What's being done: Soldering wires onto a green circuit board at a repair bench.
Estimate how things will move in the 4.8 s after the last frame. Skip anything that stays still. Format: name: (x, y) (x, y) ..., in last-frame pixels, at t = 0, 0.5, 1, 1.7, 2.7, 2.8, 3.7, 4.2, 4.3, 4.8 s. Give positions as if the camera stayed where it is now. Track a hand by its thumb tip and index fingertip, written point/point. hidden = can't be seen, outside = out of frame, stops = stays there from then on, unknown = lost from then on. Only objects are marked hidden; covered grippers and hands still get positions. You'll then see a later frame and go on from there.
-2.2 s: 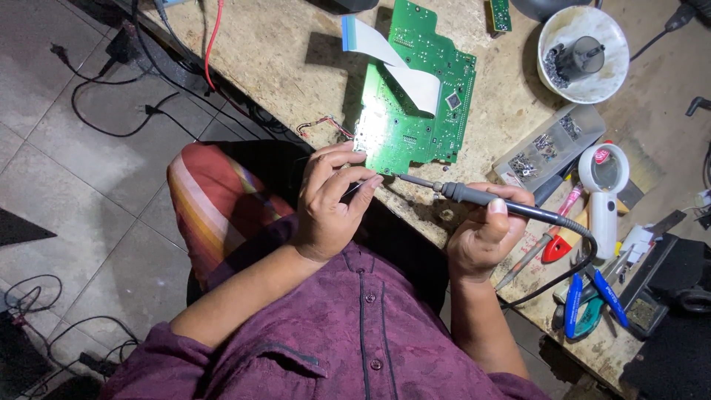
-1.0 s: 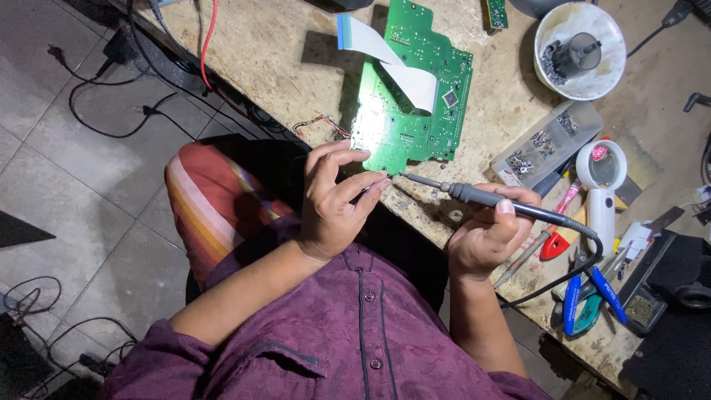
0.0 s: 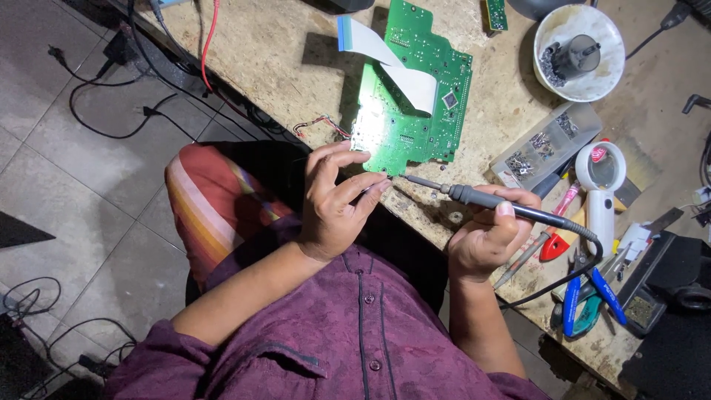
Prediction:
green and yellow circuit board with ribbon cable: (412, 92) (410, 93) (410, 93) (410, 93) (410, 93) (410, 93) (410, 93) (415, 96) (417, 92) (508, 66)
soldering iron: (491, 200) (504, 205) outside outside outside stops
blue-handled cutters: (584, 284) (584, 284) (584, 284) (584, 284) (587, 284) (587, 283) (604, 289) stops
short piece of solder wire: (372, 187) (350, 196) hidden hidden hidden hidden hidden hidden hidden hidden
left hand: (388, 180)/(382, 177) (369, 190)/(364, 187) (357, 230)/(356, 226) (357, 240)/(362, 210) (337, 193)/(332, 193) (340, 195)/(336, 197) (340, 168)/(332, 156) (353, 153)/(354, 142) (356, 153)/(361, 140) (388, 164)/(393, 151)
right hand: (506, 202)/(505, 192) (525, 211)/(521, 201) outside outside (581, 298)/(611, 293) (572, 289)/(601, 290) (432, 177)/(448, 169) (398, 183)/(405, 168) (402, 179)/(406, 175) (500, 176)/(508, 168)

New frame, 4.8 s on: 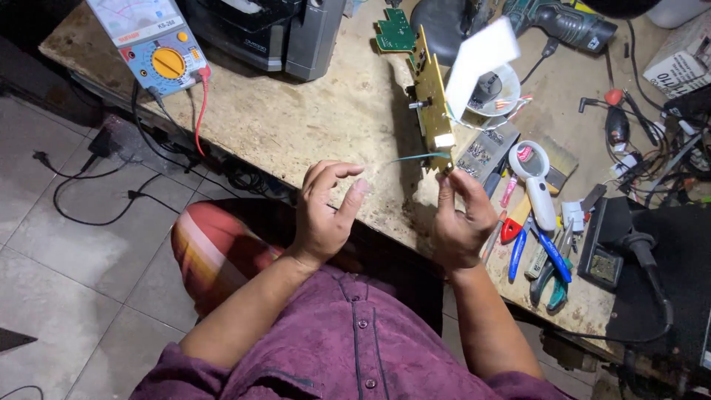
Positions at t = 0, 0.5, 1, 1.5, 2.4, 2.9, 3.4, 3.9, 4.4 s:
green and yellow circuit board with ribbon cable: (433, 100) (473, 92) (473, 95) (475, 93) (415, 95) (375, 133) (373, 127) stops
grey multimeter probe with black lead: (468, 240) (468, 240) (468, 240) (468, 240) (468, 240) (468, 240) (470, 227) (420, 263) (377, 281)
left hand: (361, 179)/(362, 169) (359, 171)/(356, 168) (358, 178)/(358, 172) (357, 178)/(358, 173) (364, 175)/(370, 143) (339, 184)/(337, 155) (332, 168)/(330, 144) (369, 256)/(369, 250) (376, 245)/(382, 234)
right hand: (447, 176)/(451, 169) (510, 147)/(515, 142) (509, 150)/(518, 142) (515, 147)/(521, 141) (425, 173)/(428, 165) (384, 199)/(382, 193) (461, 230)/(487, 215) (412, 262)/(426, 245) (396, 268)/(404, 260)

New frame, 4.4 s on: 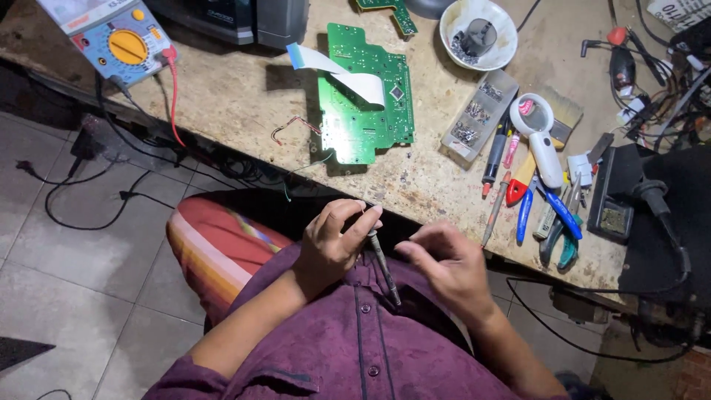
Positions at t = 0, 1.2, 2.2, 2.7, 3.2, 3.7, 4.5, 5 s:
grey multimeter probe with black lead: (380, 258) (289, 198) (288, 189) stops
grey multimeter probe with red lead: (494, 212) (477, 132) (409, 140) (405, 141) stops
left hand: (375, 221)/(380, 209) (320, 176)/(322, 173) (325, 160)/(323, 163) stops
right hand: (398, 243)/(405, 234) (483, 142)/(480, 131) (375, 150)/(375, 147) (369, 148)/(368, 144) stops

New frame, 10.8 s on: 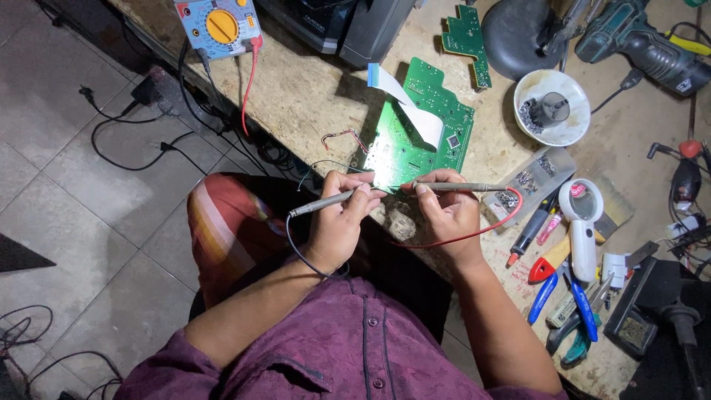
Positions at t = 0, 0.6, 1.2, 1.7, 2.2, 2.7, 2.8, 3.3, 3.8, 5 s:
grey multimeter probe with black lead: (328, 201) (325, 207) (336, 209) (339, 208) stops
left hand: (367, 185)/(361, 185) (369, 190)/(368, 191) (378, 192)/(375, 193) stops

